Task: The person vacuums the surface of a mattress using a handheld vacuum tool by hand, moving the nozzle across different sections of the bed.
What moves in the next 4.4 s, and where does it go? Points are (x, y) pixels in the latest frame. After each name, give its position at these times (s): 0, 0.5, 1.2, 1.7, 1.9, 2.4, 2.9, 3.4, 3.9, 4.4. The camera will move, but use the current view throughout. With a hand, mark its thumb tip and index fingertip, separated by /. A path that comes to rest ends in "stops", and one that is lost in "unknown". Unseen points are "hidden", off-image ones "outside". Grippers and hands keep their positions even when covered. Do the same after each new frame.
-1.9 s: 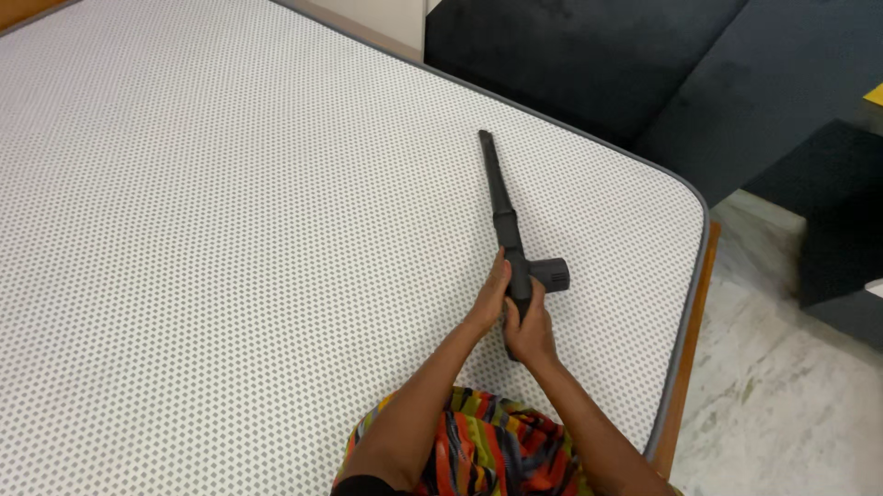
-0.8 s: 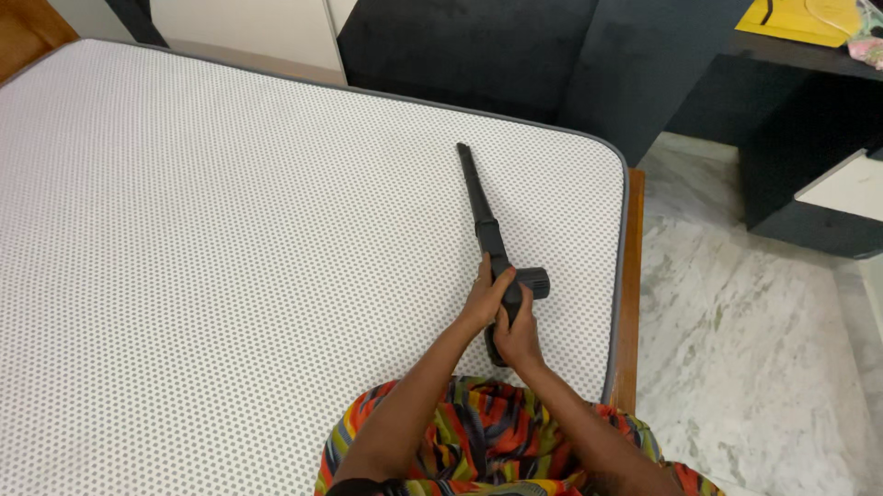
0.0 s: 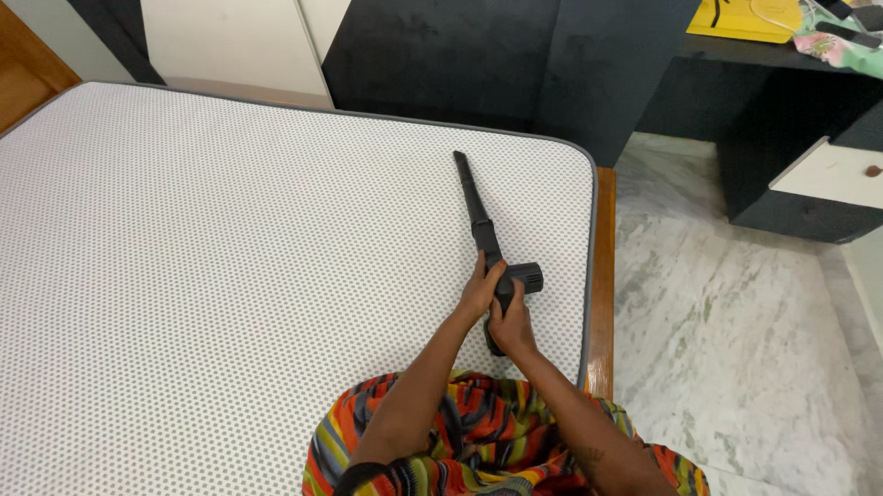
black handheld vacuum with long nozzle: (491, 252) (501, 270) (511, 263) (510, 273) (509, 265) (518, 267) (532, 280) (542, 299) (557, 313) (549, 309)
left hand: (504, 263)/(480, 255) (510, 280)/(487, 269) (521, 271)/(498, 262) (513, 281)/(495, 272) (512, 271)/(496, 263) (523, 274)/(506, 268) (538, 288)/(518, 280) (548, 310)/(526, 296) (566, 328)/(541, 307) (569, 320)/(537, 299)
right hand: (494, 302)/(509, 280) (501, 321)/(517, 296) (508, 310)/(525, 292) (502, 322)/(519, 301) (500, 311)/(516, 291) (508, 315)/(528, 294) (524, 327)/(544, 308) (533, 351)/(552, 331) (548, 366)/(563, 346) (553, 363)/(560, 349)

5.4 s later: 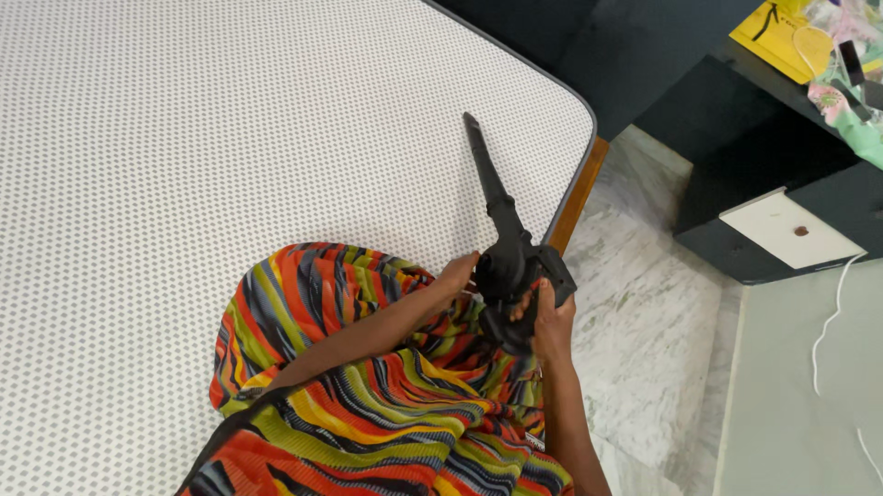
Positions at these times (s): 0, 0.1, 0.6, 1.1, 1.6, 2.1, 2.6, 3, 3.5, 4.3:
black handheld vacuum with long nozzle: (508, 231) (506, 225) (488, 236) (488, 268) (473, 265) (437, 227) (421, 206) (433, 227) (424, 241) (363, 233)
left hand: (476, 254)/(482, 269) (472, 249)/(479, 259) (473, 245)/(488, 258) (471, 279)/(491, 286) (460, 278)/(480, 283) (427, 219)/(447, 239) (419, 190)/(433, 206) (414, 197)/(426, 212) (402, 212)/(409, 228) (336, 208)/(347, 217)
right hand: (544, 280)/(537, 282) (545, 275)/(540, 273) (514, 285)/(510, 293) (502, 332)/(513, 324) (504, 324)/(507, 318) (470, 272)/(473, 267) (446, 250)/(451, 230) (461, 282)/(466, 269) (479, 273)/(483, 282) (422, 260)/(427, 262)

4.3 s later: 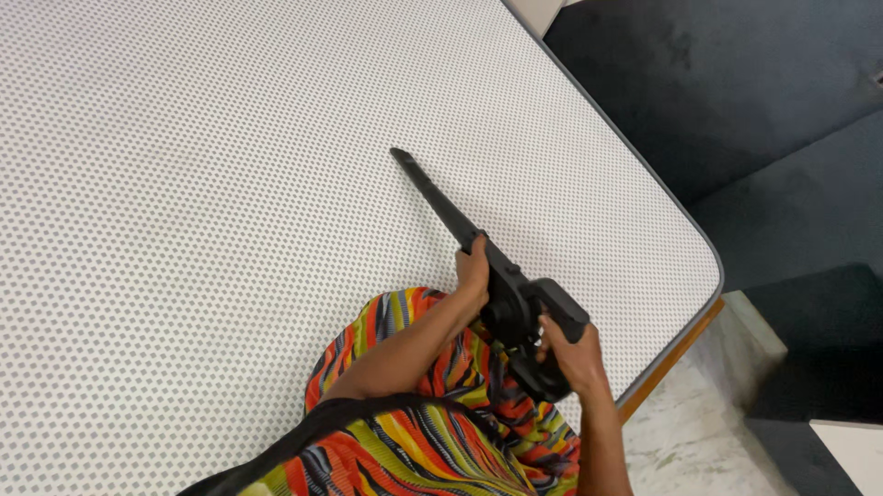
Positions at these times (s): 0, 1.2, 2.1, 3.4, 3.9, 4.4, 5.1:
black handheld vacuum with long nozzle: (497, 269) (539, 307) (464, 237) (466, 221) (472, 223) (486, 240) (511, 252)
left hand: (483, 237)/(482, 249) (524, 277)/(512, 281) (449, 204)/(461, 223) (459, 191)/(456, 192) (466, 196)/(464, 197) (482, 215)/(482, 219) (510, 225)/(508, 225)
right hand: (545, 321)/(544, 325) (612, 372)/(616, 366) (480, 304)/(508, 287) (471, 276)/(509, 257) (475, 274)/(509, 255) (475, 302)/(500, 284) (508, 305)/(544, 291)

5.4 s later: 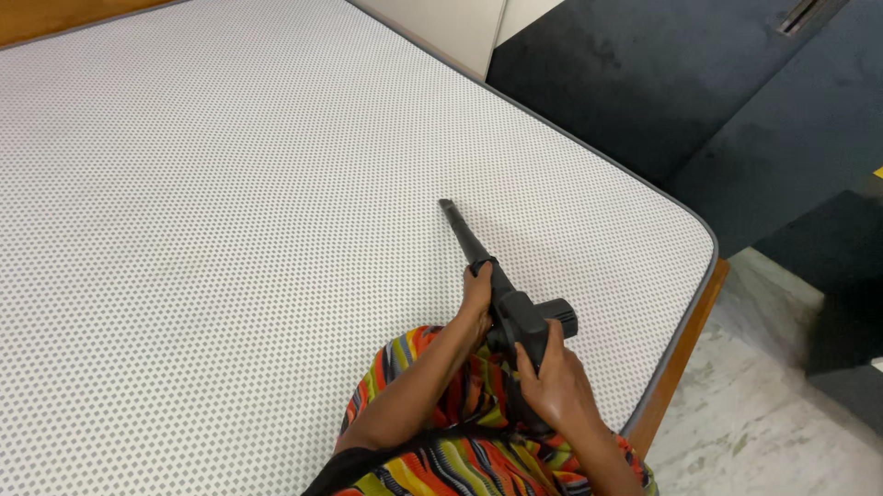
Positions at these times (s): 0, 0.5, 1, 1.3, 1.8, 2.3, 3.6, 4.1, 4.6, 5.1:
black handheld vacuum with long nozzle: (501, 289) (504, 286) (516, 286) (527, 286) (540, 280) (540, 274) (561, 287) (564, 292) (565, 291) (547, 294)
left hand: (488, 262)/(485, 263) (492, 257)/(490, 260) (510, 260)/(505, 261) (518, 268)/(513, 264) (531, 282)/(510, 264) (535, 281)/(519, 264) (560, 322)/(559, 281) (555, 290)/(564, 289) (571, 282)/(571, 276) (557, 286)/(553, 276)
right hand: (519, 346)/(543, 321) (521, 341)/(546, 318) (526, 342)/(552, 322) (538, 350)/(562, 332) (552, 337)/(589, 318) (545, 326)/(567, 312) (557, 344)/(581, 331) (563, 345)/(586, 335) (575, 337)/(608, 326) (551, 344)/(587, 331)

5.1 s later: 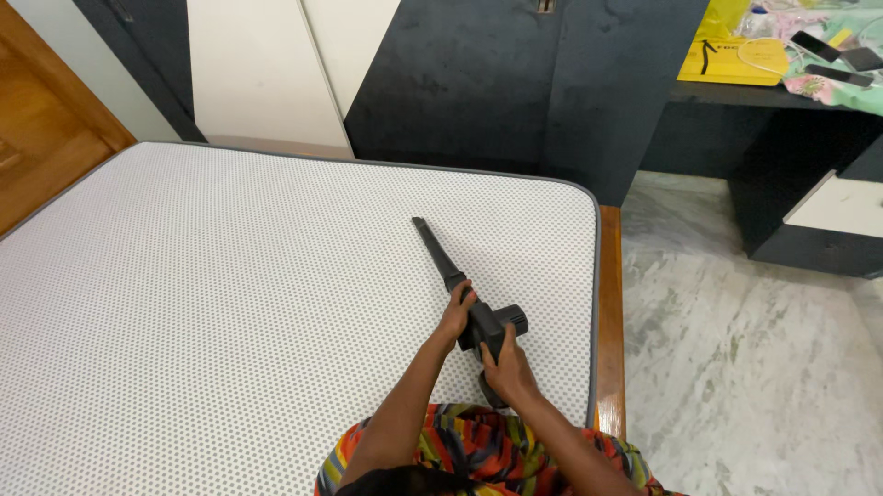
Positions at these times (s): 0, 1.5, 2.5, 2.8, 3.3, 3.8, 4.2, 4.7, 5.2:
black handheld vacuum with long nozzle: (469, 300) (499, 332) (501, 303) (501, 336) (504, 321) (510, 313) (526, 323) (549, 320) (564, 303)
left hand: (476, 289)/(472, 280) (501, 319)/(499, 308) (497, 291)/(495, 282) (493, 327)/(489, 314) (500, 307)/(491, 298) (514, 300)/(509, 289) (520, 314)/(525, 306) (543, 309)/(546, 300) (565, 293)/(559, 283)
right hand: (485, 346)/(514, 320) (493, 415)/(522, 365) (487, 371)/(512, 337) (488, 418)/(514, 380) (493, 395)/(515, 362) (505, 377)/(536, 355) (507, 400)/(536, 358) (532, 395)/(559, 359) (555, 372)/(581, 339)

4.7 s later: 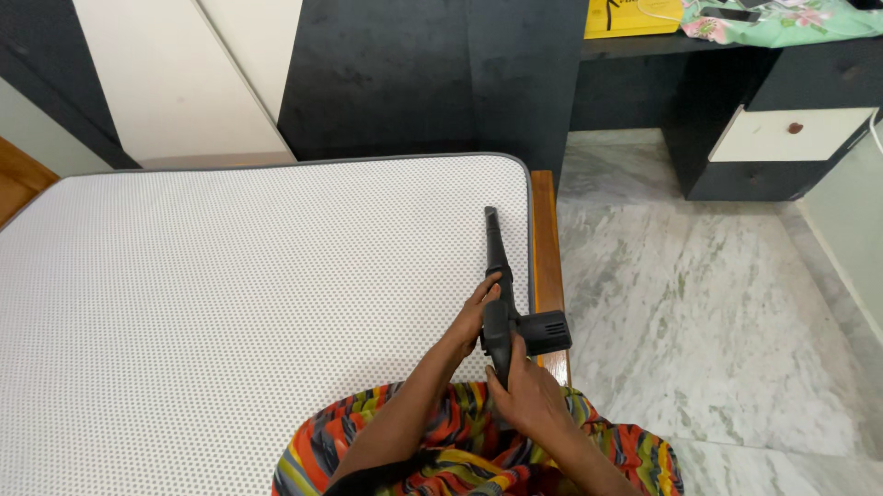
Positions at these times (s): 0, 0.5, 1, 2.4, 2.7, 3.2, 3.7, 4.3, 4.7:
black handheld vacuum with long nozzle: (502, 293) (516, 276) (522, 275) (509, 308) (504, 316) (503, 329) (454, 323) (388, 352) (397, 345)
left hand: (496, 284)/(500, 275) (517, 266)/(512, 258) (538, 265)/(522, 253) (530, 308)/(510, 290) (524, 320)/(510, 301) (496, 347)/(499, 310) (455, 341)/(454, 306) (389, 365)/(382, 334) (403, 362)/(387, 329)
right hand: (490, 367)/(513, 330) (511, 342)/(533, 308) (541, 338)/(552, 317) (574, 367)/(574, 359) (581, 355)/(580, 351) (590, 369)/(587, 358) (529, 366)/(529, 352) (450, 387)/(445, 361) (468, 353)/(472, 341)

